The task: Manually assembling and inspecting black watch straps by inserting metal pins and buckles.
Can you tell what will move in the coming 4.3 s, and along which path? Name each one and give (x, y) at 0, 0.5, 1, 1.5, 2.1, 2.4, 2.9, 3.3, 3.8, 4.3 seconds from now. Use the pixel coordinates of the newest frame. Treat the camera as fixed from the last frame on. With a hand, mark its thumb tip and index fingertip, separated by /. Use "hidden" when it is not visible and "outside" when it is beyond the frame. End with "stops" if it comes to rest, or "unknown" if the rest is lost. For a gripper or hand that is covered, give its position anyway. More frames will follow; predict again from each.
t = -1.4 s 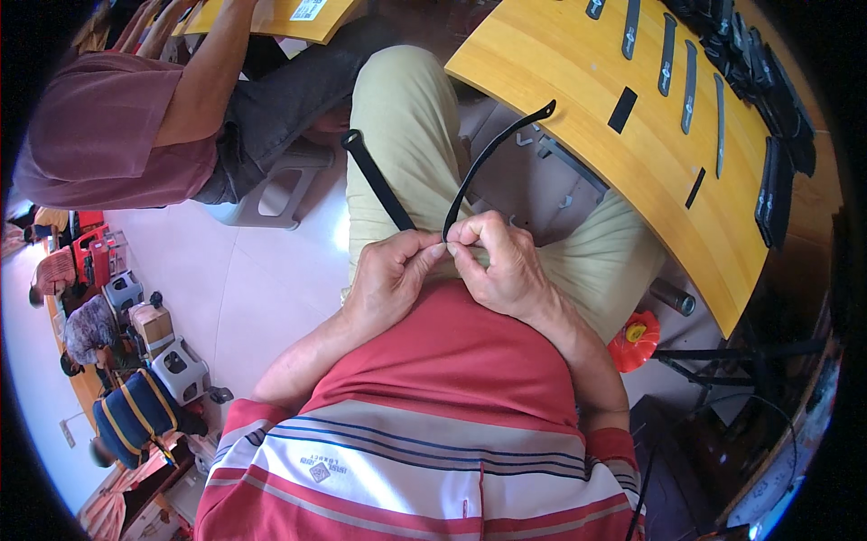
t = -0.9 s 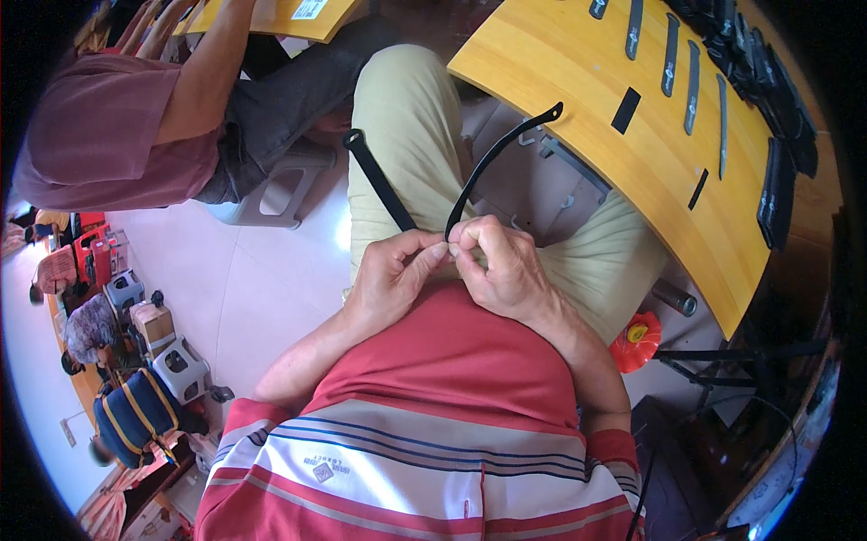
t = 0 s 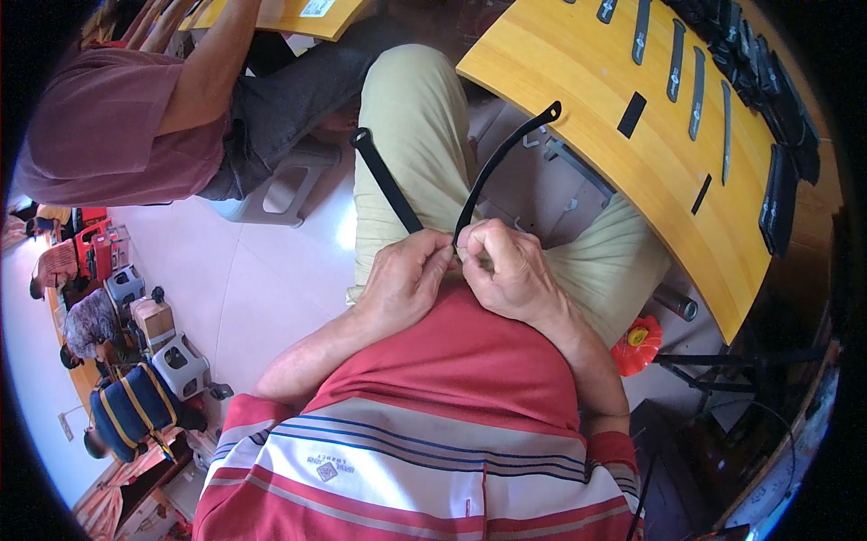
black strap with buckle: (493, 160) (482, 161) (421, 153) (404, 146) (673, 203) hidden (781, 210) (748, 182) stops
black strap with buckle: (492, 162) (480, 164) (421, 155) (406, 149) (493, 291) (460, 320) (517, 288) (468, 206) (506, 221) (522, 113)
left hand: (446, 254)/(450, 247) (449, 258)/(455, 263) (448, 242)/(456, 243) (453, 236)/(458, 246) (397, 335)/(391, 334) (376, 326)/(371, 322) (416, 315)/(408, 311) (426, 313)/(417, 311) (477, 313)/(469, 308) (504, 279)/(501, 277)
right hand: (467, 250)/(475, 245) (464, 266)/(467, 244) (463, 237)/(467, 226) (472, 233)/(466, 228) (753, 162)/(741, 154) unknown

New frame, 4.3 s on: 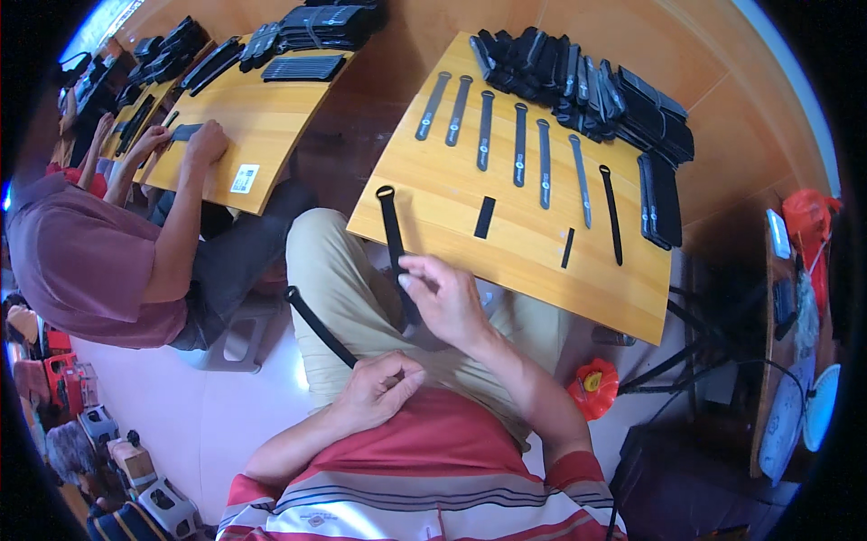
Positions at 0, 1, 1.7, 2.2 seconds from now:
black strap with buckle: (397, 252) (392, 205) stops
left hand: (418, 377)/(416, 377) (321, 340)/(317, 334) (331, 354)/(329, 342) (313, 343)/(304, 344)
right hand: (407, 280)/(406, 262) (352, 334)/(359, 312) (341, 365)/(335, 347) (348, 372)/(342, 352)

